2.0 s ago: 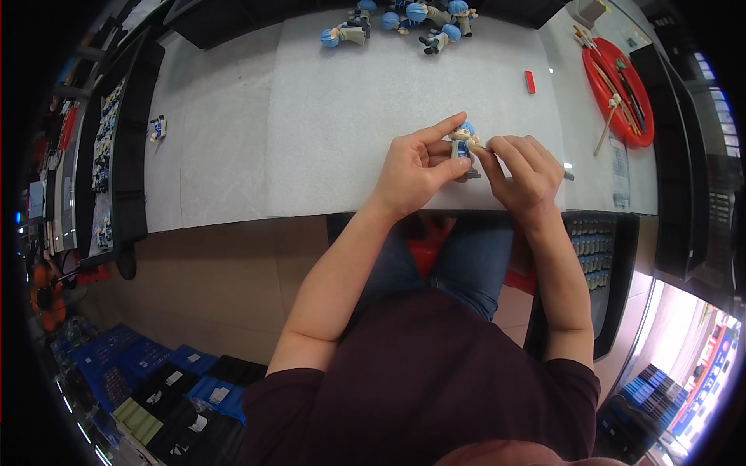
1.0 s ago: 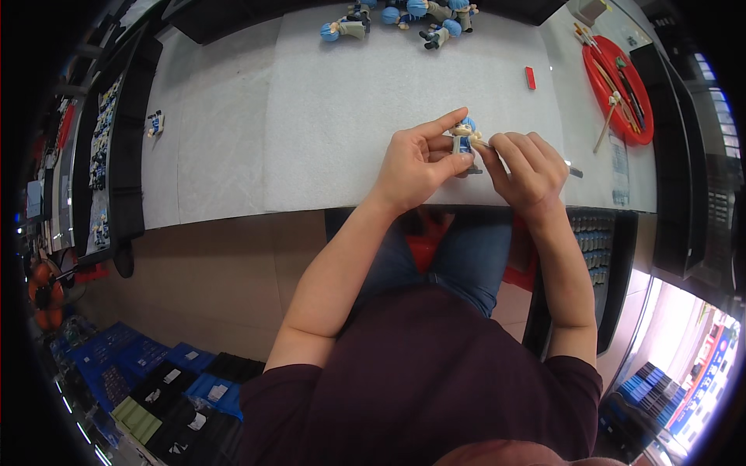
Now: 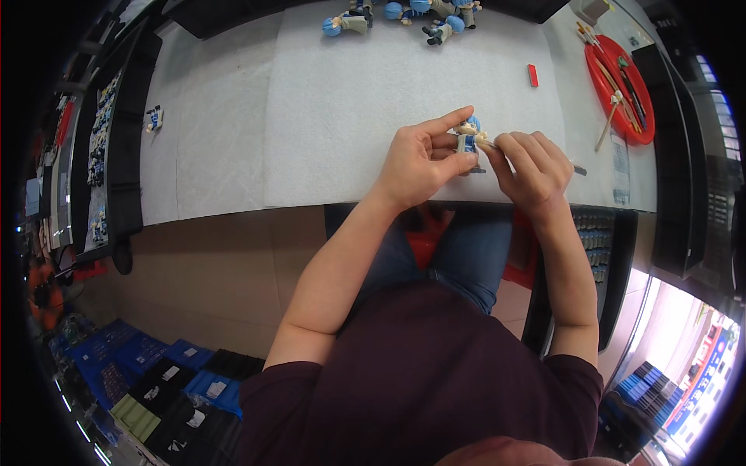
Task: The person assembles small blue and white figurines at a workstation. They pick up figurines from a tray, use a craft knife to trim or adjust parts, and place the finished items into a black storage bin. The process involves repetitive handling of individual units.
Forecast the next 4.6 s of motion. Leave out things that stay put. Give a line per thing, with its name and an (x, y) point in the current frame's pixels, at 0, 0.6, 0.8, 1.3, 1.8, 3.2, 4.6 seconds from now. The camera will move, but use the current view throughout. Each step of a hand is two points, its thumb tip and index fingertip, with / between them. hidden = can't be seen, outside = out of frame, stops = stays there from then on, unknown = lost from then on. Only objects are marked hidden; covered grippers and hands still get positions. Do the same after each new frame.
black and silver craft knife: (534, 156) (546, 161) (546, 161) (545, 161) (545, 161) hidden (529, 106)
small red block: (533, 76) (533, 76) (533, 76) (533, 76) (533, 76) (533, 76) (512, 108)

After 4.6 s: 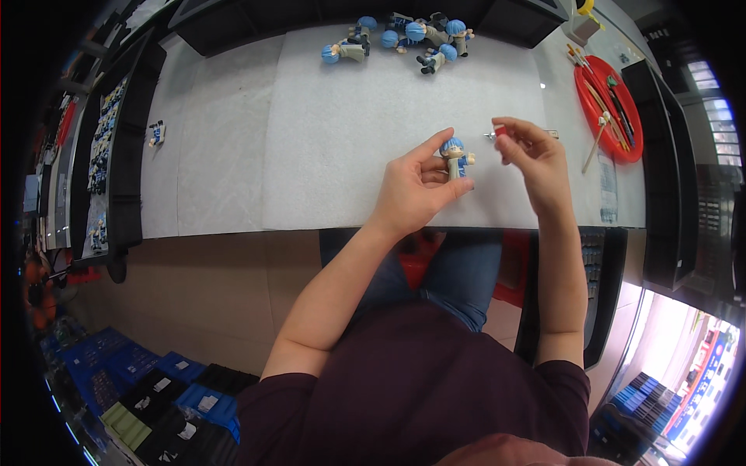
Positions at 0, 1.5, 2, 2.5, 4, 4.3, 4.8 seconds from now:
black and silver craft knife: (521, 135) (521, 135) (521, 135) (521, 135) (523, 135) (523, 162) (512, 177)
small red block: (500, 135) (488, 152) (473, 156) (505, 110) (506, 97) stops
left hand: (465, 185)/(451, 134) (470, 186)/(454, 139) (469, 186)/(454, 140) (469, 185)/(455, 139) (449, 173)/(444, 131) stops
right hand: (500, 136)/(495, 119) (487, 147)/(488, 137) (477, 151)/(478, 140) (506, 105)/(507, 95) (528, 142)/(520, 123) (507, 155)/(508, 131) (467, 163)/(483, 158)

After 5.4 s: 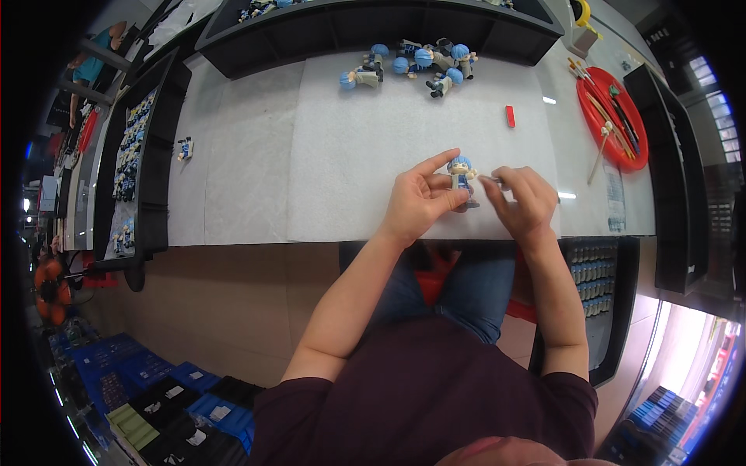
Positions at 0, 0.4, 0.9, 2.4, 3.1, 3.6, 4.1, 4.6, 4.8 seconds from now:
blue-haired figurine: (460, 177) (464, 174) (464, 177) (462, 178) (473, 181) (465, 179) (469, 182) (585, 241) (602, 314)
black and silver craft knife: (520, 189) (527, 174) (522, 180) (525, 183) (531, 179) stops
left hand: (464, 192)/(458, 152) (473, 200)/(460, 151) (466, 199)/(461, 147) (467, 204)/(455, 148) (474, 219)/(466, 155) (475, 213)/(463, 151) (473, 215)/(461, 154) (441, 189)/(436, 148) (434, 183)/(434, 147)
right hand: (483, 175)/(499, 172) (507, 158)/(512, 142) (504, 180)/(501, 159) (515, 181)/(517, 164) (489, 190)/(487, 176) (482, 194)/(476, 174) (478, 198)/(474, 175) (584, 256)/(589, 243) (596, 315)/(602, 314)

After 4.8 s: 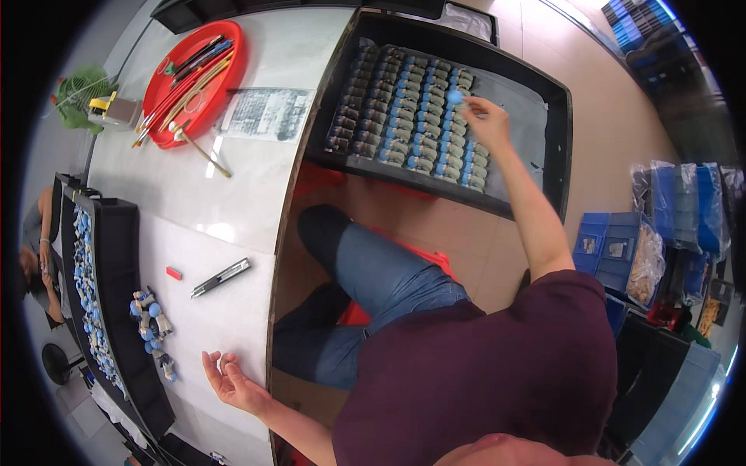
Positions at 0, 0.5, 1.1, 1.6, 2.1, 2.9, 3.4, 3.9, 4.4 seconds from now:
blue-haired figurine: (462, 103) (478, 138) hidden hidden hidden hidden hidden hidden hidden
blue-haired figurine: (167, 366) (167, 366) (167, 366) (169, 366) (208, 362) (214, 356) stops
left hand: (228, 363)/(204, 352) (228, 361)/(205, 353) (239, 346)/(219, 338) (174, 367)/(163, 369) (208, 369)/(190, 361) (208, 362)/(195, 347) (206, 360)/(194, 345) (207, 358)/(195, 345) (210, 366)/(195, 355)
right hand: (458, 114)/(461, 102) (483, 140)/(478, 132) (336, 212)/(325, 208) (218, 304)/(199, 311) (211, 353)/(206, 348) (220, 344)/(215, 344) (216, 345)/(218, 342) (220, 347)/(222, 343) (232, 354)/(220, 341)

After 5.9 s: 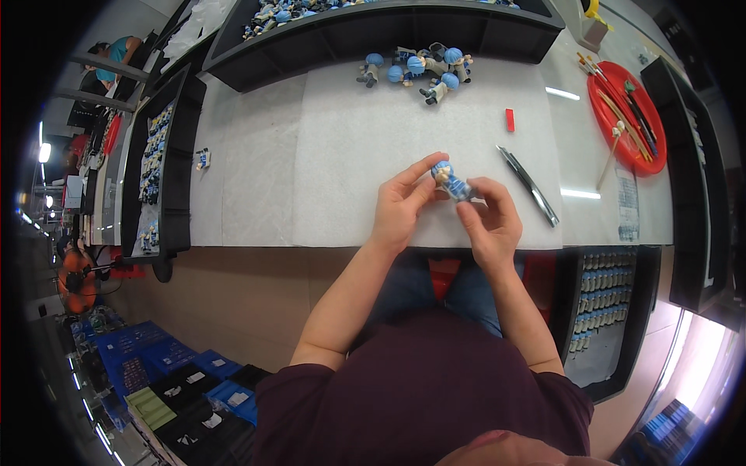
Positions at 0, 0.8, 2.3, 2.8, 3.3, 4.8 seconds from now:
blue-haired figurine: (451, 182) (448, 185) (456, 187) (475, 206) (602, 336) hidden
left hand: (434, 179)/(439, 154) (430, 176)/(438, 161) (452, 203)/(448, 164) (452, 217)/(449, 185) (445, 200)/(447, 178) (376, 84)/(366, 75)
right hand: (461, 204)/(473, 184) (479, 189)/(464, 200) (463, 203)/(467, 178) (500, 220)/(515, 205) (601, 339)/(604, 340) (477, 234)/(474, 223)

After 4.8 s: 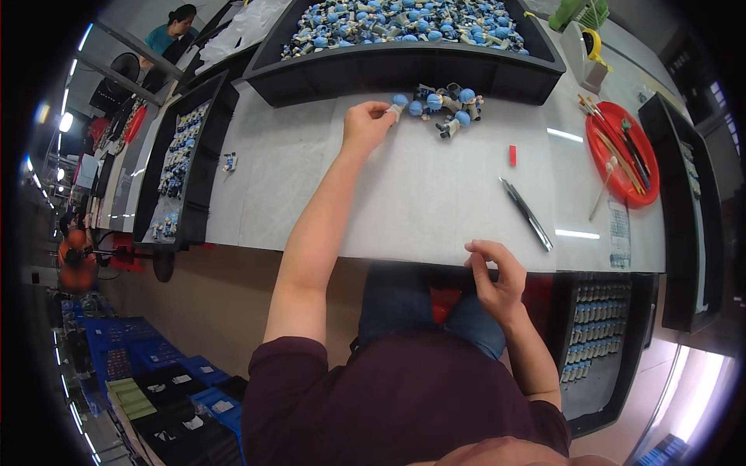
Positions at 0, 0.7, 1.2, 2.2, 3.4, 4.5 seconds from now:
blue-haired figurine: (395, 108) (449, 187) (445, 196) (442, 193) (444, 199) (445, 199)
left hand: (397, 115)/(389, 107) (441, 185)/(444, 171) (427, 180)/(440, 170) (425, 178)/(437, 169) (429, 181)/(439, 177) (429, 181)/(438, 175)
right hand: (477, 254)/(474, 243) (449, 212)/(461, 193) (462, 209)/(460, 199) (452, 218)/(459, 198) (444, 224)/(458, 200) (459, 211)/(456, 200)

